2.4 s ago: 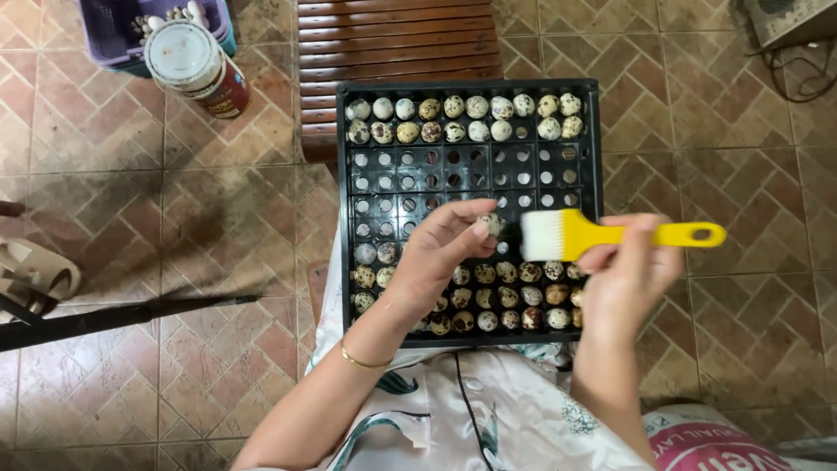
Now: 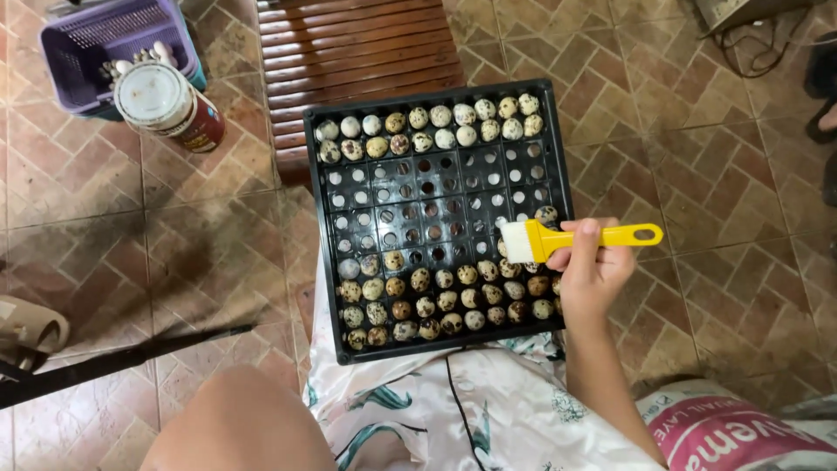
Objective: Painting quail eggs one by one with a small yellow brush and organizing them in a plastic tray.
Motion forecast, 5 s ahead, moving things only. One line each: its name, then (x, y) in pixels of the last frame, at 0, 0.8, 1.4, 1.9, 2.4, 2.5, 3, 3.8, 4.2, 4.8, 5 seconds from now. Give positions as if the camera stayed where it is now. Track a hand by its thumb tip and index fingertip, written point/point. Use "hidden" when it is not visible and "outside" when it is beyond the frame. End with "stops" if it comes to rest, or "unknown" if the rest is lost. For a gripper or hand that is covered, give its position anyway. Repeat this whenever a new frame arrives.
yellow brush with white bristles: (570, 239) (577, 242) (551, 235) (533, 253) (526, 242) (540, 241) (542, 239) (529, 240) (540, 237) (531, 249) (540, 244)
speckled quail egg: (394, 260) (394, 260) (387, 262) (417, 255) (451, 248) stops
right hand: (591, 222)/(563, 232) (603, 226)/(576, 234) (588, 224)/(555, 224) (583, 241)/(540, 238) (556, 231)/(526, 230) (574, 232)/(539, 227) (588, 226)/(551, 226) (574, 230)/(536, 227) (580, 224)/(545, 224) (582, 237)/(543, 235) (576, 232)/(556, 231)

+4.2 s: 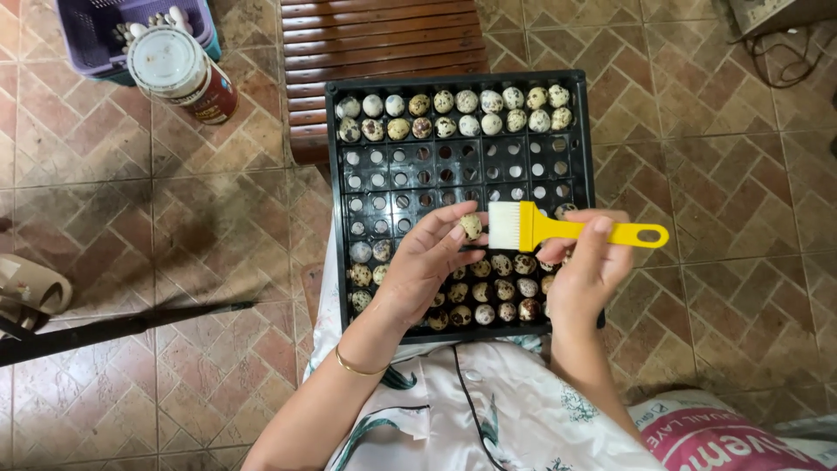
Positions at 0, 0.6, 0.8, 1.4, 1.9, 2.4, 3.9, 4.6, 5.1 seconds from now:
right hand: (612, 220)/(573, 217) (612, 234)/(569, 229) (607, 228)/(583, 226) (603, 221)/(576, 224) (603, 228)/(576, 230) (609, 228)/(582, 228) (611, 230)/(586, 229) (598, 228)/(571, 227) (615, 228)/(587, 231)

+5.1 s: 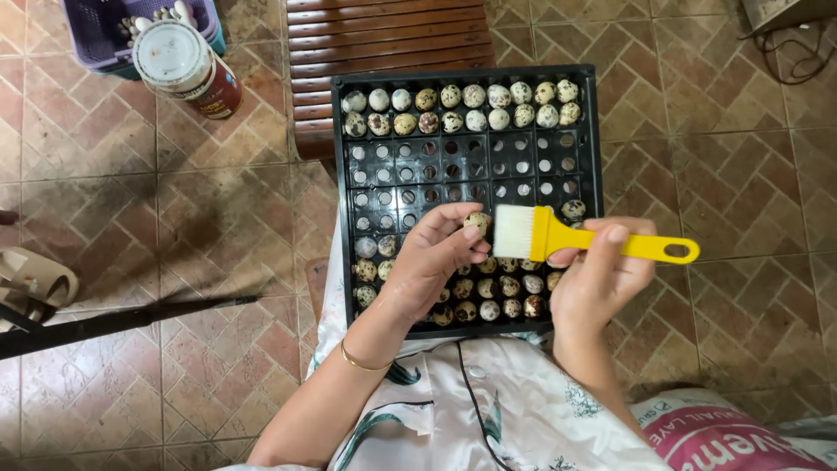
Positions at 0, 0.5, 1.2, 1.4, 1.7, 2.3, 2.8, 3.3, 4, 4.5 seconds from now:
yellow brush with white bristles: (583, 239) (562, 235) (561, 234) (582, 233) (563, 238) (582, 237) (565, 237) (588, 236) (573, 243) (573, 229)
right hand: (626, 228)/(597, 231) (603, 218)/(573, 222) (596, 215)/(569, 222) (623, 220)/(591, 223) (605, 225)/(578, 227) (629, 227)/(607, 226) (602, 223)/(575, 227) (631, 225)/(602, 225) (613, 229)/(586, 231) (608, 222)/(579, 220)

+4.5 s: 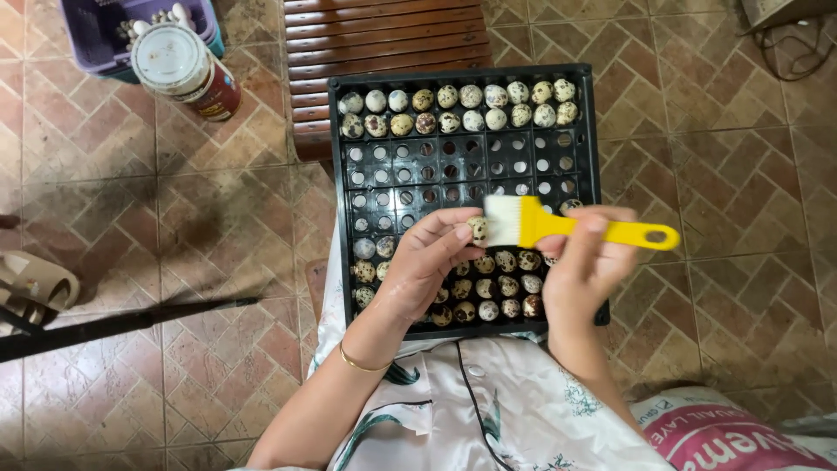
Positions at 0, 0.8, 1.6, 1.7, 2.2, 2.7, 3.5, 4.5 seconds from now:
yellow brush with white bristles: (570, 228) (577, 236) (559, 234) (579, 230) (565, 237) (578, 229) (566, 235) (595, 230)
right hand: (605, 220)/(576, 219) (617, 231)/(591, 226) (592, 224)/(567, 225) (606, 220)/(581, 220) (601, 224)/(578, 224) (606, 217)/(580, 221) (606, 222)/(578, 222) (632, 218)/(609, 219)

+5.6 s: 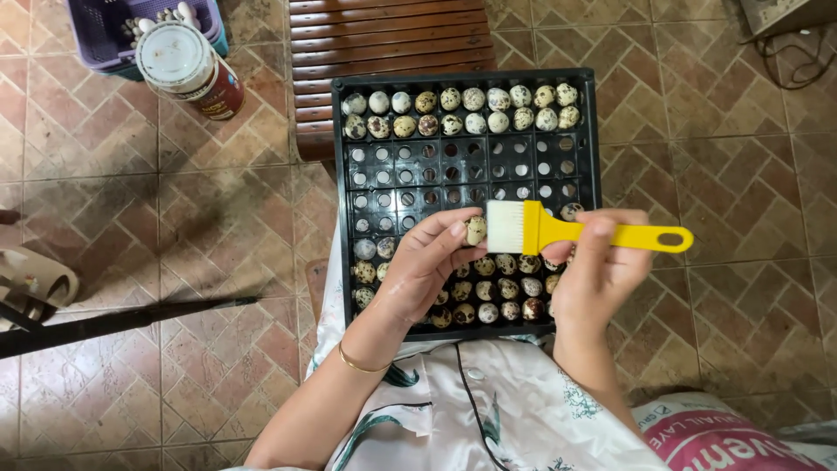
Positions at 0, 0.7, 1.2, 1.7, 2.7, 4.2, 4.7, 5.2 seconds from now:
yellow brush with white bristles: (577, 232) (582, 225) (571, 230) (560, 236) (578, 234) (571, 227) (566, 227) (562, 228)
right hand: (601, 221)/(583, 218) (615, 212)/(587, 216) (600, 217)/(572, 219) (600, 220)/(566, 223) (615, 220)/(579, 222) (610, 210)/(581, 214) (595, 210)/(568, 218) (607, 206)/(576, 212)

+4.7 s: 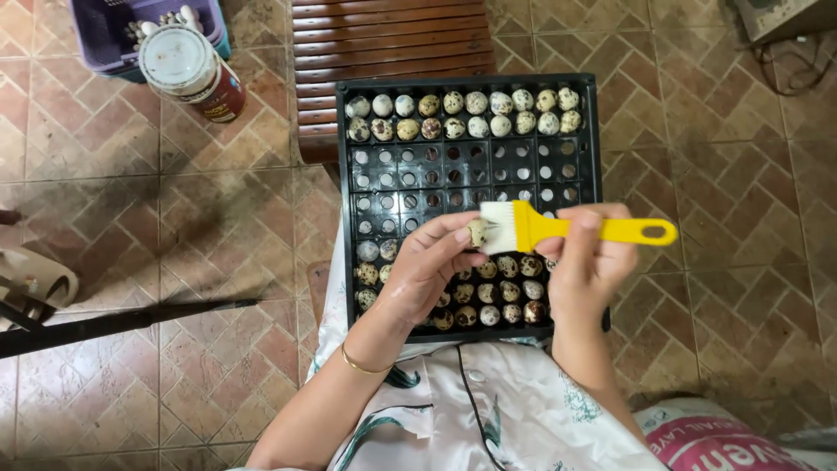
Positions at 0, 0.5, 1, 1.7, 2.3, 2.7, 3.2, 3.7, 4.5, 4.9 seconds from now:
yellow brush with white bristles: (566, 229) (562, 230) (571, 232) (572, 231) (569, 229) (584, 232) (560, 232) (573, 235) stops
right hand: (595, 212)/(568, 220) (607, 208)/(576, 215) (611, 214)/(581, 219) (610, 217)/(580, 220) (602, 211)/(570, 218) (628, 219)/(594, 221) (594, 217)/(564, 223) (608, 222)/(573, 224) (598, 220)/(572, 222) (614, 220)/(585, 222)

